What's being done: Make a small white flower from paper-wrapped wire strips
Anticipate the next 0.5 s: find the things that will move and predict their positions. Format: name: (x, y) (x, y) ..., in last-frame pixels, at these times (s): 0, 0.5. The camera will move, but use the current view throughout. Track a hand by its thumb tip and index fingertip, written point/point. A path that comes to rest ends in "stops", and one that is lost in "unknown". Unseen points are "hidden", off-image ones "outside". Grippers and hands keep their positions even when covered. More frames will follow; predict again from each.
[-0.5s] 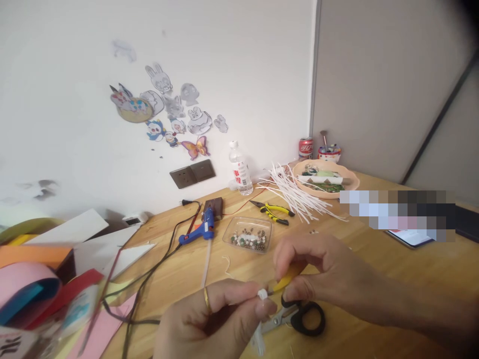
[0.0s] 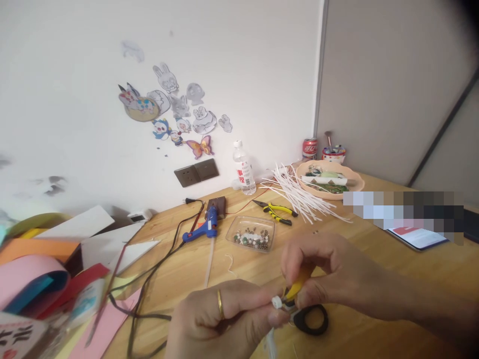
yellow tweezers: (294, 289) (300, 280)
right hand: (293, 305)/(296, 287) (300, 296)/(301, 279)

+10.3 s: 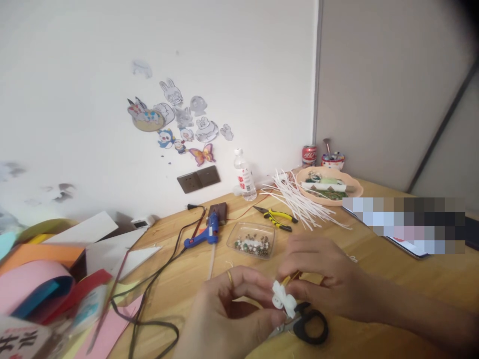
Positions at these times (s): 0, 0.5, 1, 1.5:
right hand: (285, 290)/(284, 287) (282, 284)/(279, 286) (301, 279)/(290, 269) (288, 277)/(290, 275)

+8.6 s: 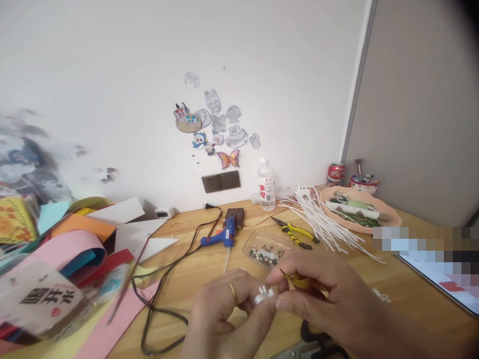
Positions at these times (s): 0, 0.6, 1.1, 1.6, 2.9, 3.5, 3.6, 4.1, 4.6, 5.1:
small white paper-wire flower: (264, 295) (266, 278) (267, 282) (273, 293) (272, 272) (270, 281) (269, 281) (271, 297) (268, 284) (270, 290)
yellow tweezers: (299, 282) (300, 262) (298, 264) (300, 271) (300, 251) (297, 273) (298, 272) (300, 282) (298, 271) (296, 271)
left hand: (279, 292)/(277, 312) (276, 293)/(271, 283) (262, 276)/(262, 278) (268, 284)/(267, 291) (263, 265)/(271, 277) (271, 273)/(262, 271) (266, 268)/(262, 271) (273, 284)/(269, 286) (273, 283)/(270, 283) (275, 287)/(274, 294)
right hand: (273, 297)/(275, 299) (276, 271)/(282, 288) (276, 286)/(284, 294) (278, 296)/(284, 304) (279, 268)/(280, 278) (278, 282)/(281, 295) (279, 284)/(285, 300) (279, 294)/(289, 311) (278, 282)/(290, 300) (279, 288)/(286, 298)

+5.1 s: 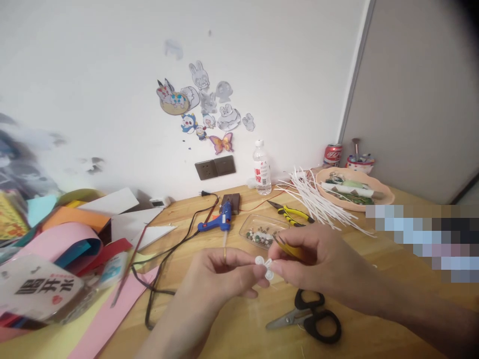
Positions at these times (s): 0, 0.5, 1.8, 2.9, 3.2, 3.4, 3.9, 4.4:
small white paper-wire flower: (264, 267) (266, 260) (260, 260) (270, 275) (275, 282) (278, 289) (284, 299) (286, 310)
yellow tweezers: (290, 248) (295, 242) (294, 252) (287, 273) hidden hidden hidden hidden
left hand: (269, 264)/(268, 271) (264, 255)/(268, 256) (269, 258)/(270, 264) (284, 271)/(279, 275) (284, 277)/(284, 288) (287, 285)/(287, 293) (288, 297)/(283, 299) (292, 308)/(288, 308)
right hand: (273, 265)/(280, 274) (272, 257)/(282, 268) (278, 257)/(275, 260) (286, 282)/(286, 288) (292, 295)/(294, 298) (293, 295)/(296, 301) (302, 300)/(302, 317) (305, 312)/(303, 322)

